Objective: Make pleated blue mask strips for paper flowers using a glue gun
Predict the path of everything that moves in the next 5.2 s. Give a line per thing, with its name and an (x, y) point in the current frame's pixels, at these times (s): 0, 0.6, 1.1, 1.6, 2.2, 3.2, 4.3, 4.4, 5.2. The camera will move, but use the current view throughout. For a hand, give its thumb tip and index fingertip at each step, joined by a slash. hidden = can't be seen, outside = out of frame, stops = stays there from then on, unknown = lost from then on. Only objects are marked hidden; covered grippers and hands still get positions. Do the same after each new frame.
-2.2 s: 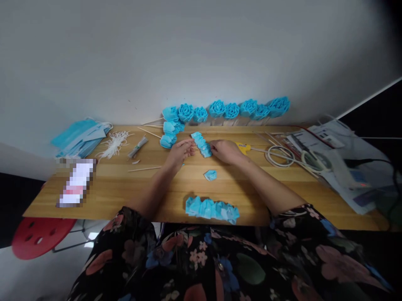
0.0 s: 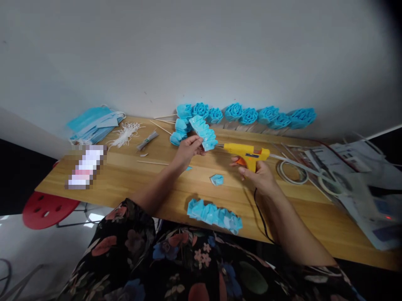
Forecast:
small folded blue mask petal: (217, 180) (217, 180) (217, 180) (217, 180) (217, 180) (217, 180) (217, 178) (221, 173) (221, 160)
short pleated blue mask strip: (203, 133) (205, 134) (205, 134) (206, 135) (206, 134) (206, 133) (208, 136) (209, 136) (213, 140)
yellow hot glue gun: (246, 154) (240, 159) (240, 159) (240, 159) (245, 157) (251, 154) stops
left hand: (206, 138)/(204, 142) (208, 138)/(205, 143) (208, 139)/(206, 143) (208, 139)/(206, 144) (208, 138)/(205, 143) (209, 137)/(205, 142) (210, 140)/(207, 146) (210, 140)/(207, 146) (215, 145)/(212, 150)
right hand: (235, 168)/(235, 161) (235, 168)/(232, 169) (234, 168)/(233, 170) (234, 168)/(234, 171) (238, 165)/(240, 170) (247, 154)/(249, 167) (223, 173)/(223, 176) (226, 169)/(226, 171) (229, 158)/(227, 159)

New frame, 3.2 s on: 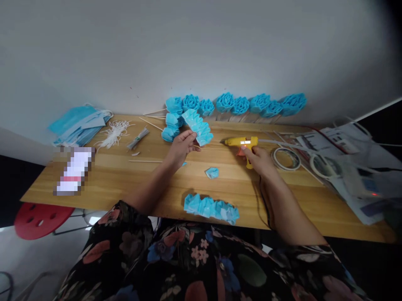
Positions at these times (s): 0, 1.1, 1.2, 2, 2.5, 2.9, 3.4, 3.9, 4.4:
small folded blue mask petal: (212, 173) (212, 172) (215, 166) (214, 154) (214, 154) (214, 155) (214, 155) hidden hidden
short pleated blue mask strip: (198, 127) (200, 129) (201, 130) (205, 133) (207, 137) (207, 138) (208, 140) (211, 141) (215, 142)
left hand: (200, 131)/(197, 136) (202, 133)/(199, 140) (202, 134)/(200, 140) (207, 139)/(205, 144) (209, 141)/(206, 146) (209, 141)/(208, 145) (210, 141)/(207, 145) (213, 144)/(212, 147) (216, 150)/(214, 149)
right hand: (240, 145)/(244, 158) (218, 166)/(218, 169) (220, 162)/(221, 164) (222, 151)/(221, 152) (222, 151)/(221, 153) (222, 151)/(220, 152) (222, 150)/(221, 151) (217, 154)/(214, 138) (218, 154)/(216, 145)

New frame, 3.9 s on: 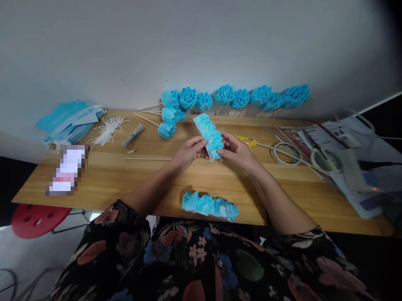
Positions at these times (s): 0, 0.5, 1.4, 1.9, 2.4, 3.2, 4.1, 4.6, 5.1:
short pleated blue mask strip: (209, 136) (213, 137) (211, 135) (211, 135) (215, 138) (210, 136) (217, 139) stops
left hand: (212, 140)/(210, 143) (214, 145)/(213, 145) (214, 150)/(210, 144) (213, 151)/(211, 142) (213, 157)/(215, 145) (212, 153)/(212, 140) (214, 155)/(212, 135) (214, 151)/(212, 133) (213, 150)/(210, 133)
right hand: (216, 150)/(213, 134) (217, 150)/(214, 141) (216, 150)/(212, 138) (218, 149)/(212, 139) (214, 154)/(210, 142) (218, 146)/(212, 138) (213, 155)/(209, 144) (212, 154)/(213, 151) (213, 153)/(215, 154)

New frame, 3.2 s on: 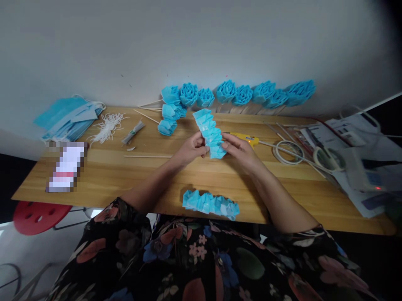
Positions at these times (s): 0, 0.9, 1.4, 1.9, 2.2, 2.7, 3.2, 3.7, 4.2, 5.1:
short pleated blue mask strip: (211, 134) (218, 136) (220, 135) (218, 135) (219, 135) (215, 133) (217, 136) (219, 136) (215, 134) (219, 143)
left hand: (214, 151)/(214, 137) (215, 152)/(214, 132) (215, 148)/(213, 130) (214, 148)/(212, 130) (214, 149)/(213, 131) (212, 146)/(210, 129) (212, 143)/(211, 130) (216, 149)/(214, 131) (213, 145)/(209, 128) (216, 149)/(209, 151)
right hand: (219, 144)/(214, 136) (214, 152)/(211, 142) (214, 151)/(214, 149) (214, 150)/(216, 151) (214, 150)/(215, 151) (219, 143)/(218, 152) (215, 147)/(221, 153) (215, 148)/(215, 150) (220, 142)/(218, 149) (217, 145)/(223, 151)

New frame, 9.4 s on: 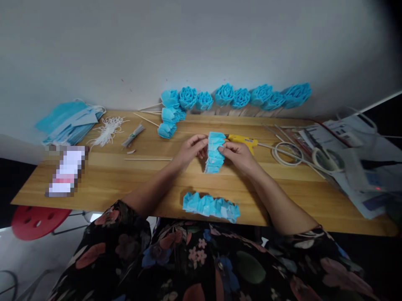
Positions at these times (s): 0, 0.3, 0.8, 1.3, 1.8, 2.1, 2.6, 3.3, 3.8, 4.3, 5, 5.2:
left hand: (211, 138)/(208, 141) (210, 140)/(205, 146) (210, 140)/(204, 148) (209, 141)/(204, 145) (208, 140)/(203, 146) (209, 136)/(204, 144) (210, 142)/(204, 145) (213, 144)/(207, 149) (210, 138)/(208, 146) (214, 147)/(208, 151) (211, 138)/(208, 147) (214, 146)/(207, 151)
right hand: (217, 148)/(223, 157) (215, 150)/(221, 160) (219, 144)/(220, 150) (216, 149)/(217, 151) (217, 151)/(215, 152) (219, 147)/(219, 149) (220, 144)/(221, 149) (217, 146)/(222, 152) stops

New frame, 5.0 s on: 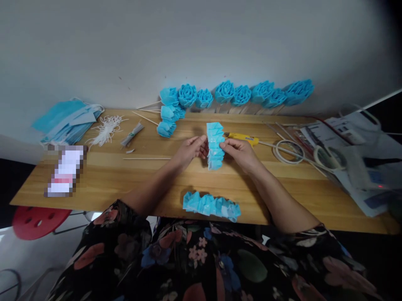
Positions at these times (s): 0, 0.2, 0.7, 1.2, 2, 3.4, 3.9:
short pleated blue mask strip: (215, 145) (214, 145) (214, 143) (216, 145) (213, 143) (215, 140) (212, 137)
left hand: (211, 136)/(208, 146) (214, 145)/(207, 150) (213, 142)/(207, 148) (215, 142)/(209, 150) (211, 141)/(206, 146) (214, 151)/(213, 142) (212, 145)/(210, 138)

